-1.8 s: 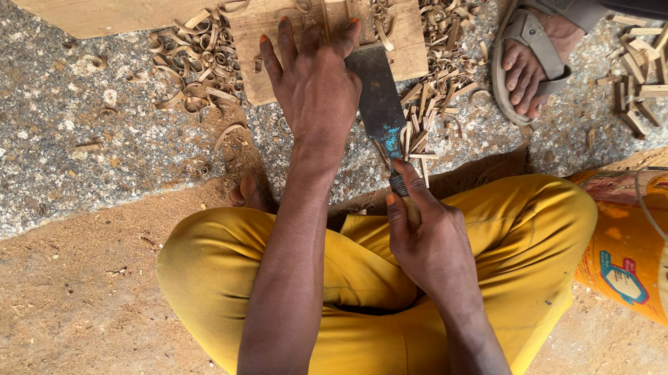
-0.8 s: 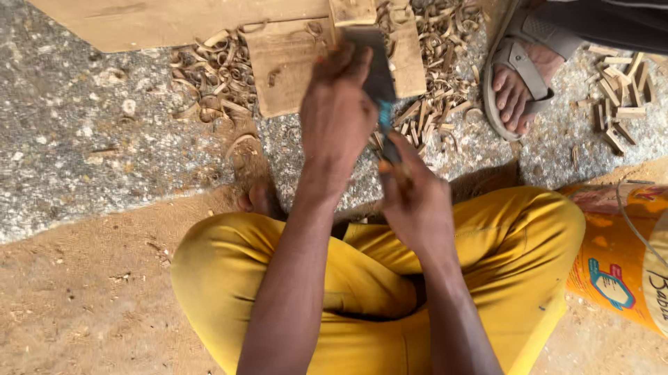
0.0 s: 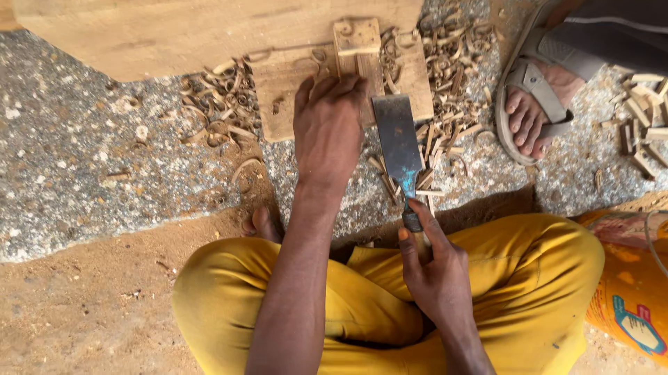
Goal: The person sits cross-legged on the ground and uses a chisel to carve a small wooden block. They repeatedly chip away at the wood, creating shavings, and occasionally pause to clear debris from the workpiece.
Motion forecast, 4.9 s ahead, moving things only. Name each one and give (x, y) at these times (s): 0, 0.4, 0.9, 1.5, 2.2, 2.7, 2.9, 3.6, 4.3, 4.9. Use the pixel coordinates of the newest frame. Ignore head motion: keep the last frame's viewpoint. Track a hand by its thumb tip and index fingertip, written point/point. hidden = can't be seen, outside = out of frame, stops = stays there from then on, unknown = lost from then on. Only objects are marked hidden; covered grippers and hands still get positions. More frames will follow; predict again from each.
wide chisel with wooden handle: (407, 182) (403, 180) (402, 179) (401, 183) (402, 178) (384, 158) (376, 146) (402, 181) (385, 167) (372, 134)
left hand: (343, 102)/(361, 82) (348, 98)/(360, 79) (339, 100)/(352, 79) (342, 95)/(354, 76) (340, 102)/(355, 73) (347, 121)/(367, 96) (345, 112)/(363, 89) (338, 114)/(354, 71) (348, 122)/(367, 84) (343, 108)/(365, 79)
right hand: (402, 233)/(412, 202) (397, 236)/(408, 204) (394, 234)/(408, 199) (396, 238)/(409, 203) (398, 234)/(412, 200) (382, 213)/(392, 173) (375, 203)/(382, 159) (399, 233)/(409, 199) (387, 223)/(392, 184) (368, 190)/(374, 148)

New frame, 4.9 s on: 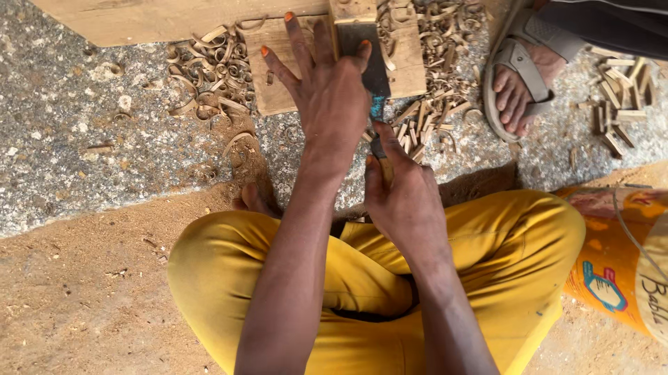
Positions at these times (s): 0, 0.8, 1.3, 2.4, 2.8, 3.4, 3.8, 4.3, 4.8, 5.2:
wide chisel with wooden handle: (376, 107) (405, 152) (407, 158) (382, 114) (406, 142) (402, 166) stops
left hand: (345, 81)/(369, 51) (344, 77)/(360, 51) (339, 81)/(363, 53) (343, 85)/(369, 54) (336, 71)/(346, 20) (281, 38)/(287, 40) (302, 45)/(313, 19) (306, 56)/(319, 33) (350, 55)/(360, 24) (328, 56)/(332, 25)
right hand: (373, 163)/(380, 120) (401, 205)/(414, 172) (402, 210)/(414, 177) (383, 169)/(388, 126) (398, 194)/(406, 161) (398, 216)/(409, 187) (395, 217)/(406, 187) stops

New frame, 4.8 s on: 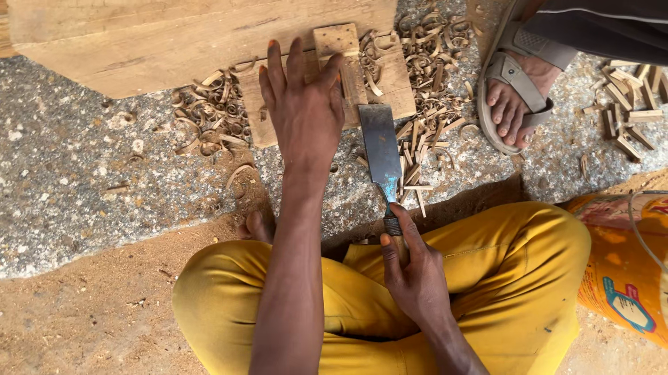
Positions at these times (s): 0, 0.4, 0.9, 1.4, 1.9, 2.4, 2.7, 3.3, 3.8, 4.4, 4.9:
wide chisel with wooden handle: (388, 187) (389, 187) (387, 188) (389, 188) (405, 191) (388, 193) (390, 190) (457, 183) (399, 196) (353, 196) (359, 179)
small thin wooden strip: (344, 78) (333, 82) (338, 79) (343, 77) (349, 75) (364, 95) (368, 95) (404, 156) hidden hidden hidden
left hand: (332, 88)/(338, 60) (311, 91)/(312, 64) (324, 84)/(333, 63) (327, 88)/(343, 68) (342, 95)/(352, 58) (369, 107)/(367, 84) (370, 106)/(367, 90) (398, 144)/(396, 140) (419, 190)/(415, 202) (364, 160)/(381, 160) (365, 150)/(383, 155)
right hand: (385, 239)/(395, 206) (384, 239)/(395, 207) (383, 239)/(393, 206) (383, 240)/(394, 206) (403, 241)/(406, 204) (391, 226)/(378, 215) (374, 229)/(401, 200) (426, 231)/(441, 208) (384, 254)/(397, 213) (606, 176)/(609, 174) (603, 118)/(606, 117)

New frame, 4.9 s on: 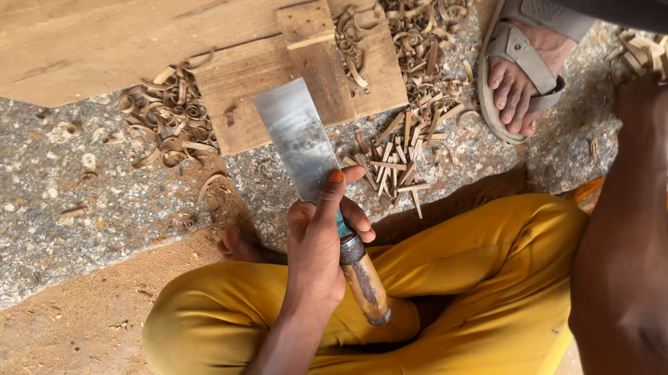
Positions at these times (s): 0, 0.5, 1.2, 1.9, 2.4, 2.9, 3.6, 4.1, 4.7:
wide chisel with wooden handle: (334, 208) (338, 204) (328, 203) (323, 212) (322, 214) (284, 206) (308, 215) (322, 198) (426, 184)
small flat wooden piece: hidden hidden hidden hidden hidden hidden (352, 194) (340, 157) (325, 110)
left hand: (338, 178)/(362, 176) (345, 176)/(363, 173) (334, 176)/(349, 170) (327, 180)/(345, 172) (326, 185)/(344, 177) (284, 173)/(298, 162) (342, 194)/(346, 166) (378, 220)/(373, 195) (327, 88)/(318, 73)
right hand: (616, 100)/(619, 100) (593, 62)/(596, 61) (603, 68)/(604, 67) (630, 108)/(626, 103) (522, 172)/(524, 156) (317, 85)/(309, 80) (366, 191)/(351, 180) (366, 246)/(337, 259) (422, 245)/(414, 230)

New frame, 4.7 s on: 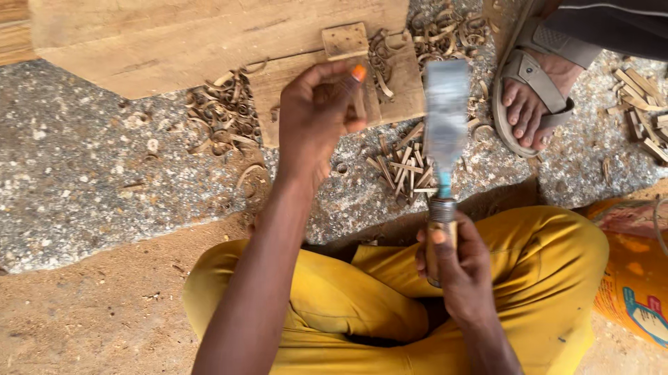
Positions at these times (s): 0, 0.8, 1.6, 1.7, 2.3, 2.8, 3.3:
wide chisel with wooden handle: (445, 177) (421, 176) (422, 186) (423, 186) (427, 185) (449, 195) (411, 200)
small flat wooden piece: (358, 101) (347, 68) (347, 85) (359, 82) (347, 65) (350, 77) (351, 70)
left hand: (362, 80)/(354, 70) (351, 80)/(338, 56) (337, 89)/(358, 69) (336, 88)/(357, 66) (342, 77)/(344, 69) (340, 99)/(348, 72) (339, 96)/(354, 80)
right hand: (438, 232)/(431, 221) (424, 224)/(419, 211) (420, 239)/(427, 222) (420, 238)/(428, 222) (423, 236)/(429, 219) (429, 242)/(448, 220) (407, 247)/(433, 213)

